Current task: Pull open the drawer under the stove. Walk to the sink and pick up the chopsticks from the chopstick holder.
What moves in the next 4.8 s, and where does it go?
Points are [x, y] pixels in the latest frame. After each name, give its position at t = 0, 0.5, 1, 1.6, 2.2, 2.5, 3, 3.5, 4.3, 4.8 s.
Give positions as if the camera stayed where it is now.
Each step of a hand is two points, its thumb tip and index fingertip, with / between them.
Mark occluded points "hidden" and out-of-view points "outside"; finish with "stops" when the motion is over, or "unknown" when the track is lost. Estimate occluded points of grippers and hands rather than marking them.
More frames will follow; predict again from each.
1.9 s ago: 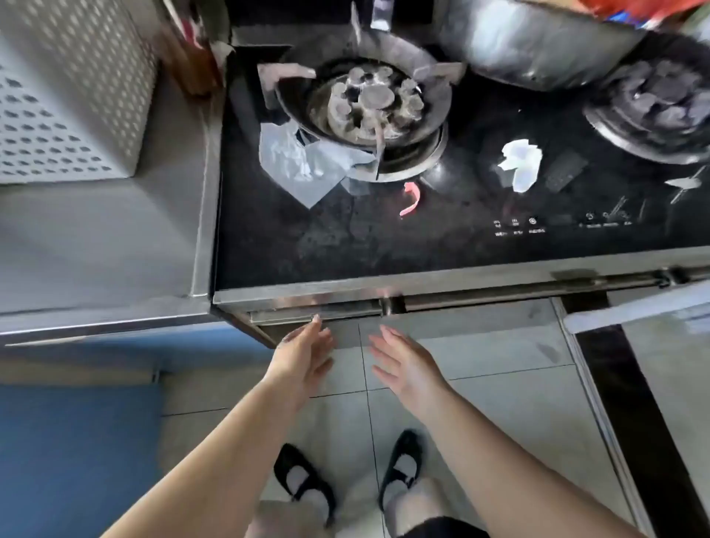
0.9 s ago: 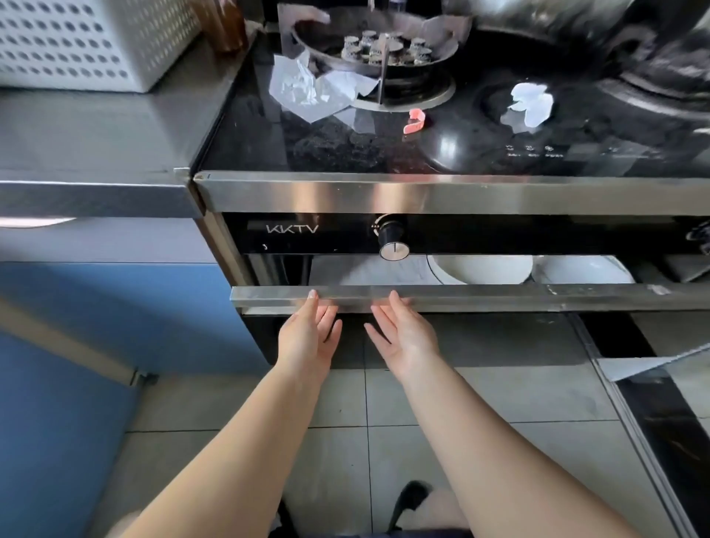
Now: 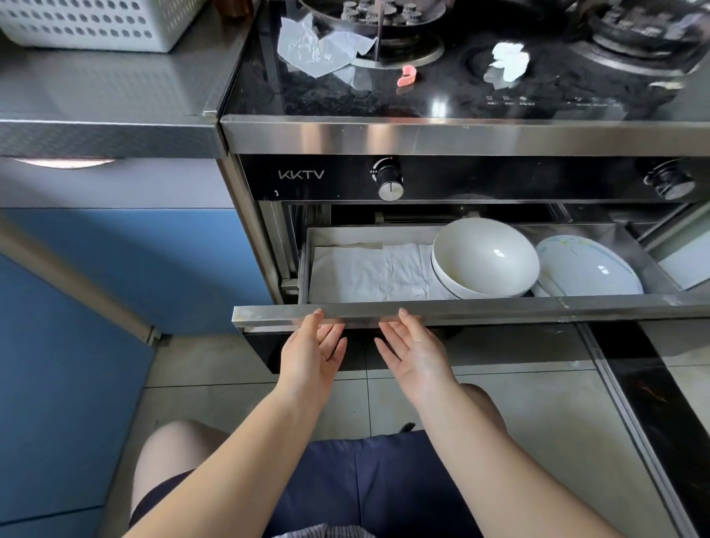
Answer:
stainless steel drawer with black front: [483, 297] [467, 303] stops
left hand: [322, 312]/[330, 310] [329, 341]/[337, 341] [258, 213]/[264, 208] unknown
right hand: [398, 308]/[392, 311] [378, 335]/[370, 331] [303, 225]/[300, 200] unknown

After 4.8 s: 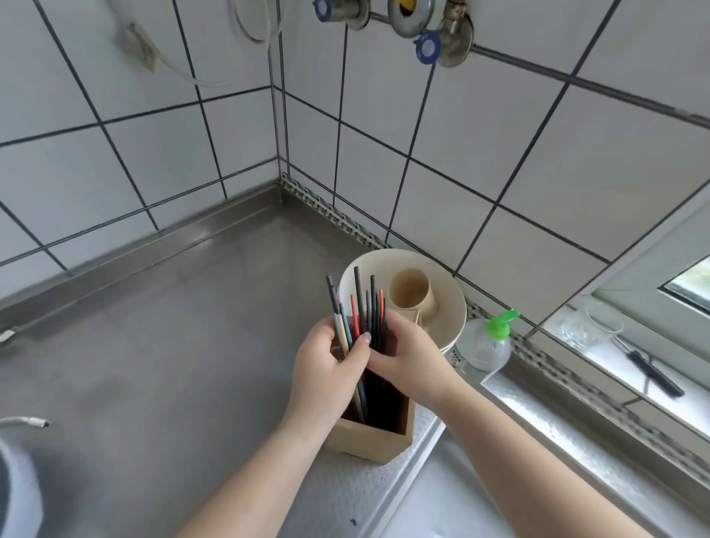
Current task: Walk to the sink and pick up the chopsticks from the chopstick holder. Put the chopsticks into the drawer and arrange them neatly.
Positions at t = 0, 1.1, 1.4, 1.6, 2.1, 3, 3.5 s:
bunch of multicolored chopsticks: [348, 349] [338, 291] outside hidden hidden hidden hidden
bunch of dark chopsticks: [375, 338] [525, 290] outside hidden hidden hidden hidden
left hand: [365, 335]/[368, 324] [348, 225]/[360, 280] unknown
right hand: [356, 345]/[352, 329] [521, 223]/[497, 265] unknown

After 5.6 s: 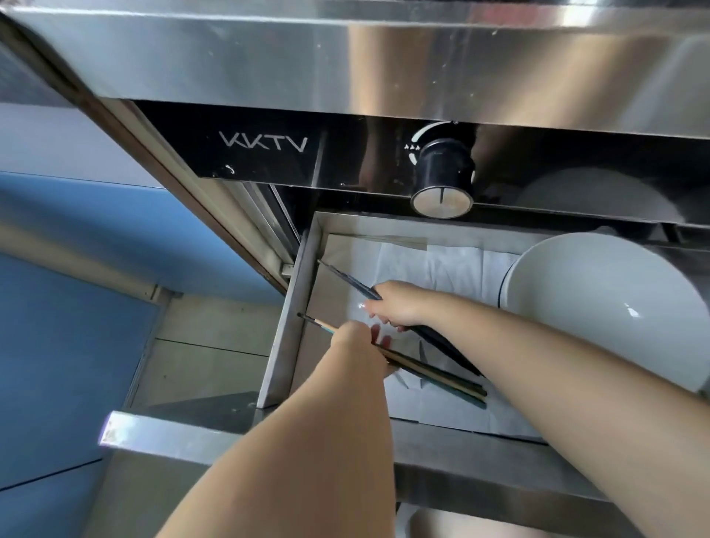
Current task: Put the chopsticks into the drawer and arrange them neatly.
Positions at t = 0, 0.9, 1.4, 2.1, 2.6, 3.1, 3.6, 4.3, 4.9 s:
bunch of multicolored chopsticks: [394, 357] [389, 385] [388, 386] [376, 387] [377, 387] [378, 387] [376, 381] [376, 386] [374, 388]
bunch of dark chopsticks: [405, 318] [390, 346] [391, 354] [382, 341] stops
left hand: [361, 322]/[378, 324] [365, 336]/[357, 395] [346, 379]/[332, 372] [315, 394]/[347, 391] [320, 382]/[357, 360] [319, 390]/[353, 370] [333, 373]/[361, 324] [322, 386]/[359, 381] [320, 379]/[361, 376]
right hand: [361, 302]/[372, 316] [357, 342]/[364, 337] [371, 343]/[359, 328] [442, 404]/[410, 388] [449, 404]/[412, 392] [440, 393]/[414, 381] [415, 379]/[393, 336] [422, 401]/[394, 382] [431, 409]/[390, 384]

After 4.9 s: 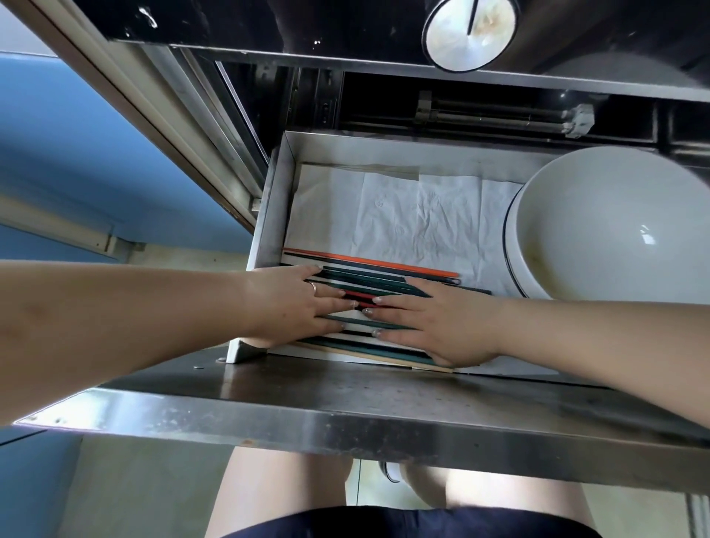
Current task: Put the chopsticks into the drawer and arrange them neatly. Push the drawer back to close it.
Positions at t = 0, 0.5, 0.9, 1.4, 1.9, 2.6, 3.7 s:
stainless steel drawer with black front: [566, 313] [566, 313] [566, 313] [566, 313] [566, 313] [583, 323] [562, 214]
bunch of multicolored chopsticks: [364, 327] [366, 325] [365, 324] [382, 310] [382, 310] [382, 310] hidden
bunch of dark chopsticks: [375, 281] [373, 277] [369, 274] [377, 263] [377, 263] [377, 263] hidden
left hand: [302, 322]/[349, 316] [290, 300]/[332, 272] [296, 301]/[339, 280] [327, 253]/[344, 229] [310, 432]/[353, 411] [330, 359]/[371, 358] [379, 91]/[406, 55]
right hand: [425, 346]/[381, 324] [387, 312]/[348, 282] [412, 326]/[384, 305] [445, 289]/[411, 256] [596, 469]/[550, 404] [587, 413]/[604, 406] [567, 116]/[536, 95]

